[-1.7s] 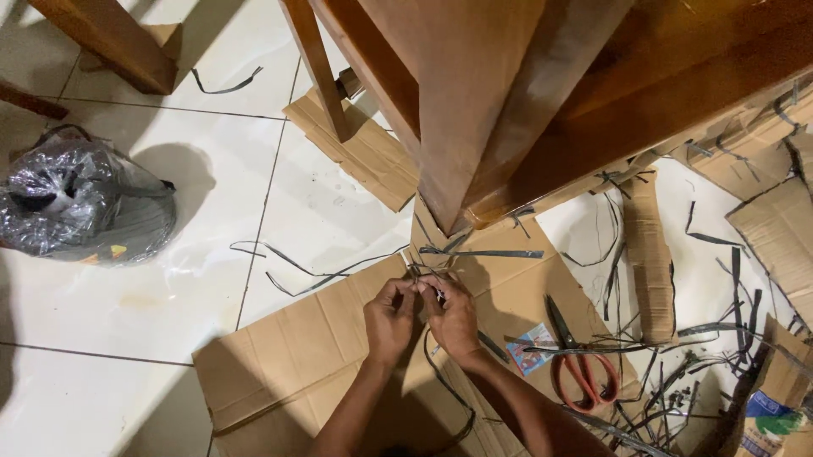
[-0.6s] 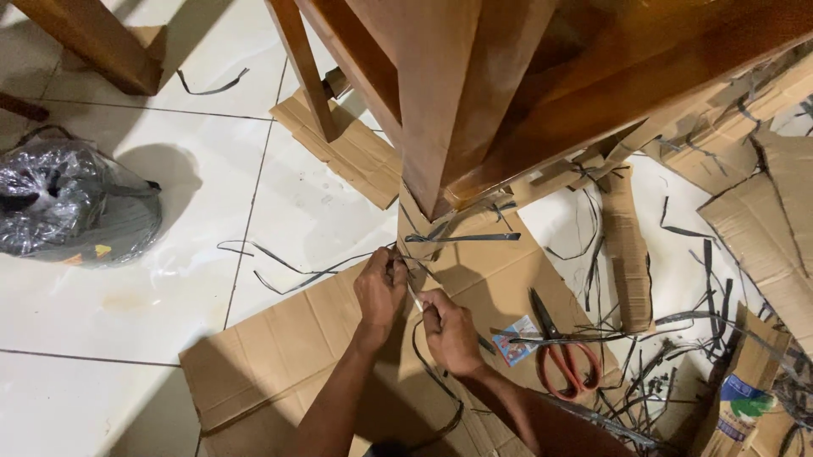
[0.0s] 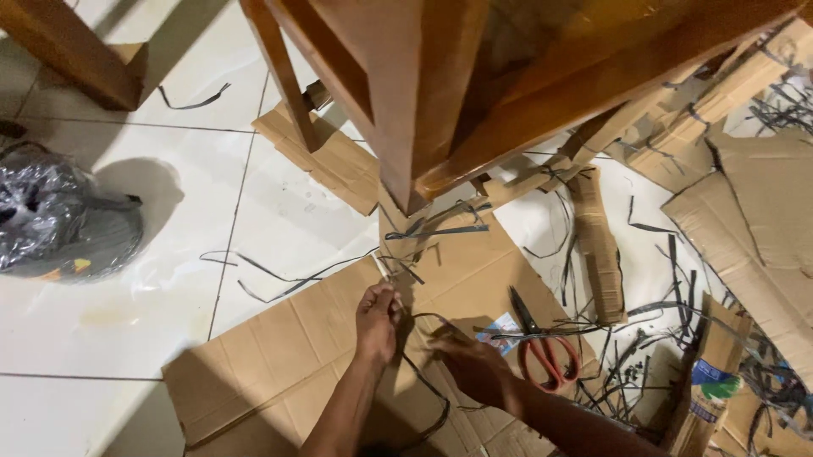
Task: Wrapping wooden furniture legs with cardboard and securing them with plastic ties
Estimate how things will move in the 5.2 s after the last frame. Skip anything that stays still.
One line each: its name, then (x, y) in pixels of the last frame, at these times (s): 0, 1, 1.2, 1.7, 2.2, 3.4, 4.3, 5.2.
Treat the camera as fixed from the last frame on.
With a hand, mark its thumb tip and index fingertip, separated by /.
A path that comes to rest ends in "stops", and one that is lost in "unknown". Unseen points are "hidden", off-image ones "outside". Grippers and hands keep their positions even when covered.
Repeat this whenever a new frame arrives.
red-handled scissors: (540, 344) (550, 362) (536, 385) (440, 336) (433, 327) (436, 337) (510, 379) (517, 367)
left hand: (387, 290)/(392, 287) (389, 298)/(396, 297) (389, 295)/(397, 298) (377, 300)/(382, 298) (378, 300)/(384, 294) (381, 320)/(386, 313) (484, 378)/(481, 372) (370, 305)/(369, 293)
right hand: (450, 358)/(431, 347) (557, 376)/(562, 384) (536, 386)/(532, 397) (446, 341)/(437, 339) (437, 328)/(429, 329) (444, 349)/(434, 341) (516, 376)/(510, 365) (481, 314)/(477, 292)

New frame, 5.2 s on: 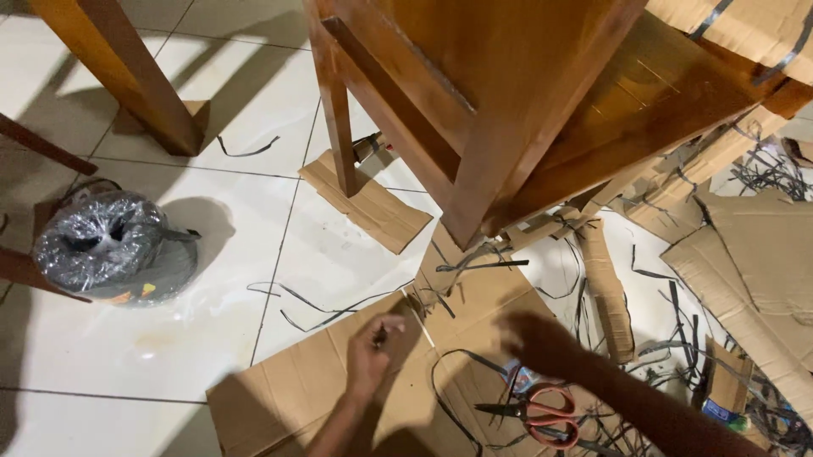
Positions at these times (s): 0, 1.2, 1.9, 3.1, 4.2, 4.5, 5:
wooden chair: (521, 102) (458, 110) (421, 97) (394, 87) (405, 96) (416, 106) (436, 115)
left hand: (404, 337)/(403, 326) outside/(266, 16) (231, 25)/(241, 20) (247, 103)/(227, 117) (257, 147)/(275, 144) (280, 163)/(301, 175) (315, 171)/(331, 185)
right hand: (503, 346)/(498, 326) (573, 171)/(562, 161) (562, 152)/(541, 137) (579, 115)/(537, 114) (559, 211)/(548, 185) (568, 209)/(556, 185) (587, 205)/(568, 185)

